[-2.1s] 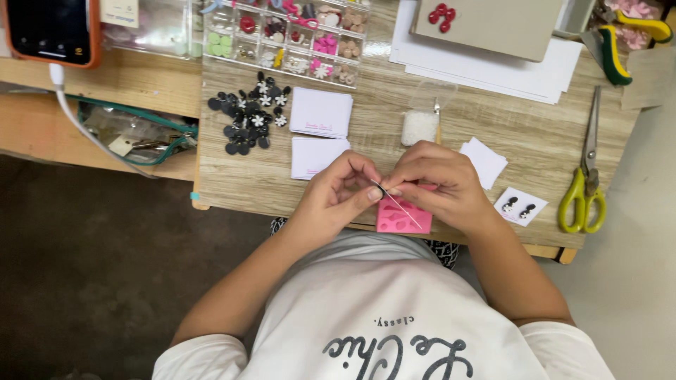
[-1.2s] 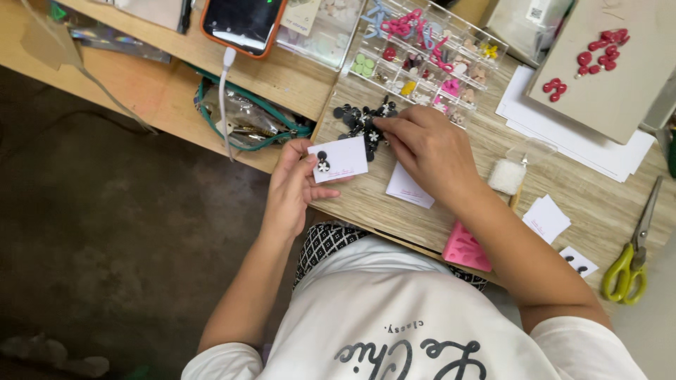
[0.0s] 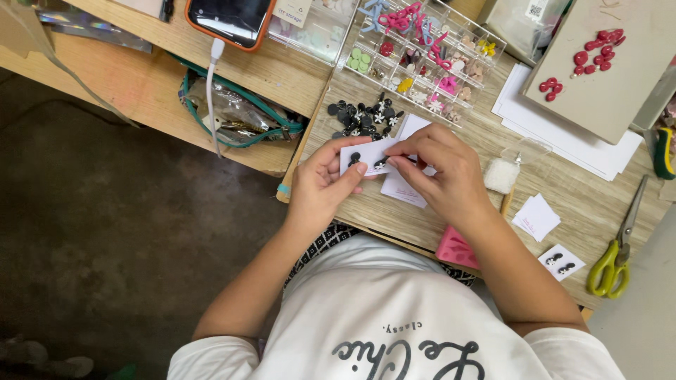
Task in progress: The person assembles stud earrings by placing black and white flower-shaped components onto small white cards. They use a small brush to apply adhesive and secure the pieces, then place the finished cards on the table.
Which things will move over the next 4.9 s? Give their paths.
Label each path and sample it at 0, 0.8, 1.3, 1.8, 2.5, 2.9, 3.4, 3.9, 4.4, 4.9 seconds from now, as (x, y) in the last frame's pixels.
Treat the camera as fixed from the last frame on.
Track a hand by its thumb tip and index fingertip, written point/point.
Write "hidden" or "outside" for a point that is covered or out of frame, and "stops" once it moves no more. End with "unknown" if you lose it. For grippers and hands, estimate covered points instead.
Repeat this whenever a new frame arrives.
white earring display card: (369, 157) (439, 174) (483, 192) (484, 204) (506, 207) (521, 222) (514, 218) (513, 213) (516, 215) (528, 233)
black earring with white flower: (354, 159) (423, 173) (468, 187) (470, 200) (492, 204) (506, 218) (499, 215) (497, 210) (501, 211) (520, 227)
black earring with white flower: (381, 163) (451, 173) (496, 195) (496, 207) (518, 211) (533, 227) (525, 223) (523, 218) (527, 220) (548, 241)
left hand: (362, 167)/(364, 141) (411, 152)/(432, 149) (492, 200)/(483, 179) (494, 204)/(482, 191) (519, 214)/(518, 203) (534, 229)/(535, 219) (525, 225)/(525, 214) (521, 221)/(522, 211) (526, 222)/(526, 213) (549, 242)/(549, 233)
right hand: (390, 154)/(390, 152) (486, 168)/(486, 163) (546, 181)/(549, 177) (531, 177)/(534, 176) (538, 180)/(544, 184) (543, 195)/(548, 195) (537, 187)/(544, 183) (535, 181)/(538, 179) (539, 183)/(541, 181) (549, 225)/(539, 225)

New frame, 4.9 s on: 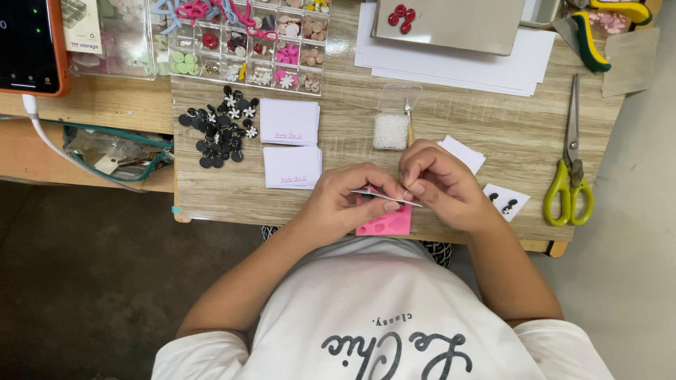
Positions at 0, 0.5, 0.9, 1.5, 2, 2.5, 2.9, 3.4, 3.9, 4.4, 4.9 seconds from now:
white earring display card: (388, 197) (389, 205) (389, 206) (393, 212) (393, 215) (392, 214) (390, 214) (392, 208) (400, 194) (446, 178) (478, 194)
black earring with white flower: (367, 195) (370, 205) (371, 206) (373, 208) (373, 210) (372, 209) (371, 206) (375, 201) (382, 190) (439, 170) (469, 184)
black earring with white flower: (399, 203) (402, 212) (401, 212) (404, 220) (402, 222) (402, 221) (401, 219) (405, 212) (412, 197) (456, 181) (493, 201)
left hand: (400, 204)/(399, 193) (401, 218)/(400, 209) (401, 216)/(401, 205) (402, 222)/(396, 209) (402, 224)/(398, 212) (401, 221)/(395, 208) (399, 218)/(392, 207) (405, 213)/(399, 200) (416, 198)/(408, 184) (456, 177)/(452, 160) (489, 179)/(489, 173)
right hand: (413, 181)/(410, 183) (416, 198)/(412, 199) (414, 207)/(409, 206) (415, 218)/(414, 214) (411, 222)/(410, 219) (413, 221)/(410, 218) (412, 216)/(409, 214) (418, 213)/(417, 209) (430, 192)/(427, 185) (481, 183)/(482, 167) (524, 194)/(516, 184)

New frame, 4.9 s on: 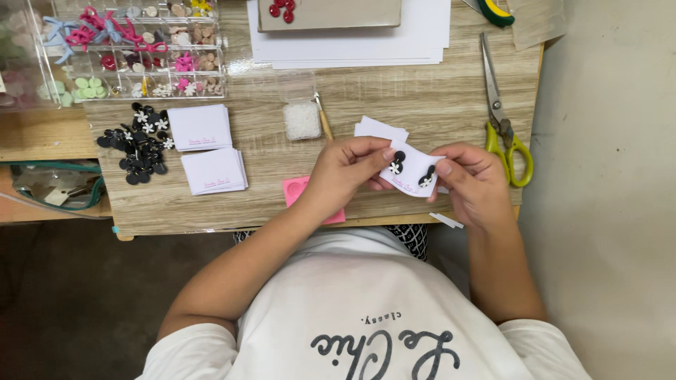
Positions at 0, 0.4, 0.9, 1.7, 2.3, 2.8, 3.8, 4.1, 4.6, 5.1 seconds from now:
white earring display card: (411, 171) (402, 146) (421, 122) (444, 90) (448, 86) stops
black earring with white flower: (397, 163) (387, 146) (410, 124) (433, 89) (440, 85) stops
black earring with white flower: (427, 176) (418, 151) (436, 123) (457, 92) stops
white card with pair of flower earrings: (426, 178) (426, 178) (446, 168) (443, 116) stops
black earring with white flower: hidden hidden hidden hidden hidden hidden (144, 144) (141, 145) (166, 133) (226, 135)
black earring with white flower: hidden hidden hidden hidden hidden hidden hidden (87, 120) (74, 127) (173, 137)
left hand: (392, 152)/(398, 147) (383, 139)/(380, 130) (413, 121)/(419, 101) (428, 78)/(438, 64) (345, 122)/(347, 117) (145, 170)/(147, 162) (82, 151)/(79, 144) (100, 121)/(86, 118) (93, 134)/(80, 127) (160, 135)/(183, 122)
right hand: (437, 163)/(431, 155) (468, 152)/(467, 140) (451, 171)/(460, 153) (452, 115)/(466, 92) (378, 134)/(393, 98) (207, 159)/(204, 138) (140, 127)/(145, 118) (143, 132)/(142, 126) (166, 127)/(156, 122) (223, 126)/(218, 116)

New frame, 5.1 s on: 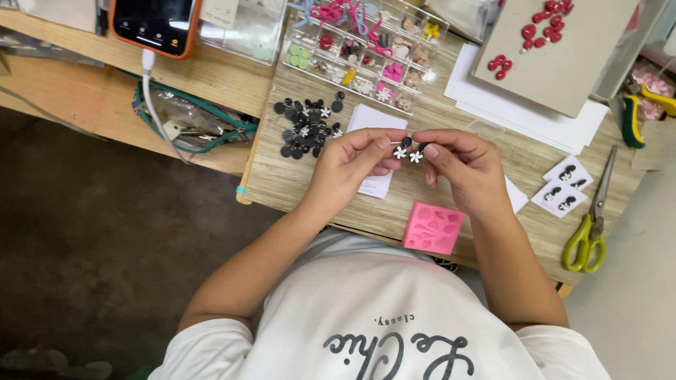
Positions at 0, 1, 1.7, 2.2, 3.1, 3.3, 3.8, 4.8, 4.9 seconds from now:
white earring display card: (514, 195) (514, 195) (514, 195) (509, 199) (508, 206) (514, 209) (521, 209) (458, 229) (464, 234)
black earring with white flower: (417, 154) (515, 205) (530, 219) (525, 221) stops
black earring with white flower: (402, 148) (506, 200) hidden hidden hidden hidden (497, 173) stops
wooden-handled craft tool with metal tips: (476, 149) (476, 149) (476, 149) (476, 149) (476, 149) (476, 149) (476, 149) (479, 178) (480, 179)
left hand: (387, 140)/(403, 134) (520, 208)/(525, 196) (531, 178)/(539, 172) (508, 210)/(542, 177) (514, 214)/(538, 196) (539, 214)/(542, 204) (547, 208)/(546, 202) (457, 236)/(457, 236) (463, 245)/(463, 244)
right hand: (427, 148)/(420, 136) (534, 208)/(533, 194) (546, 221)/(543, 212) (540, 222)/(543, 213) (525, 214)/(542, 204) (531, 215)/(540, 213) (555, 217)/(556, 211) (480, 194)/(491, 200) (483, 200)/(494, 203)

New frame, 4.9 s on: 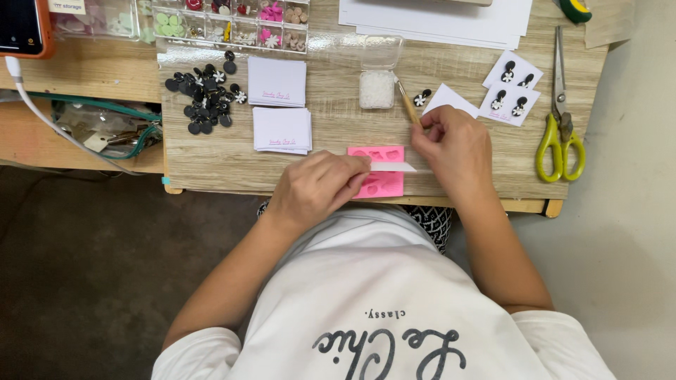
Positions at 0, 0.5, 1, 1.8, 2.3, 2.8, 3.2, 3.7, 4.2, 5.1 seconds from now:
white earring display card: (389, 167) (380, 161) (380, 162) (367, 167) (364, 167) (367, 167) (376, 166) (376, 167) (375, 167) (381, 169)
wooden-handled craft tool with metal tips: (410, 110) (449, 122) (459, 152) (410, 148) (397, 149) (406, 145) (451, 141) (440, 138) (422, 151) (403, 139)
left hand: (366, 172)/(366, 171) (363, 155)/(363, 142) (364, 187)/(363, 145) (358, 186)/(359, 154) (356, 176)/(359, 152) (356, 178)/(360, 153) (360, 177)/(361, 151) (360, 180)/(363, 154) (360, 179)/(369, 170) (376, 179)/(377, 158)
right hand: (412, 128)/(426, 129) (439, 136)/(448, 133) (437, 144)/(434, 128) (383, 154)/(375, 159) (371, 154)/(372, 155) (375, 154)/(372, 160) (419, 148)/(407, 152) (412, 149)/(401, 153) (396, 158)/(394, 158) (457, 149)/(462, 144)

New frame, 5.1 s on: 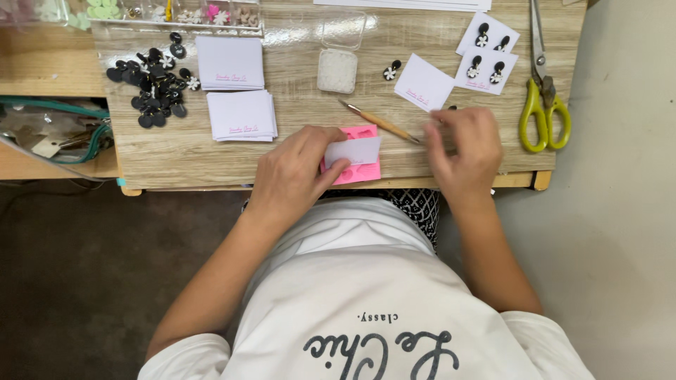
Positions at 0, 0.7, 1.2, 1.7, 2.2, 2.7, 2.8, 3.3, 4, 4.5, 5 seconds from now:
white earring display card: (353, 152) (353, 150) (347, 148) (326, 137) (311, 125) (316, 119) (316, 118) (321, 122) (333, 122) (343, 141) (341, 138)
black earring with white flower: (451, 109) (437, 121) (363, 154) (351, 135) (334, 132) (336, 130) (337, 131) (342, 133) (351, 137) (355, 144) (358, 152)
left hand: (345, 161)/(343, 138) (350, 143)/(342, 138) (351, 146)/(347, 135) (341, 136)/(343, 123) (326, 127)/(322, 117) (323, 120)/(321, 112) (324, 120)/(320, 111) (329, 123)/(326, 115) (341, 126)/(342, 116) (352, 141)/(351, 130) (349, 144)/(346, 134)
right hand: (429, 122)/(435, 116) (448, 122)/(453, 121) (374, 149)/(373, 145) (350, 131)/(354, 126) (377, 72)/(377, 69) (361, 77)/(363, 77) (358, 79)/(361, 79) (362, 80)/(365, 79) (365, 104)/(360, 104) (368, 130)/(367, 131) (363, 134)/(363, 132)

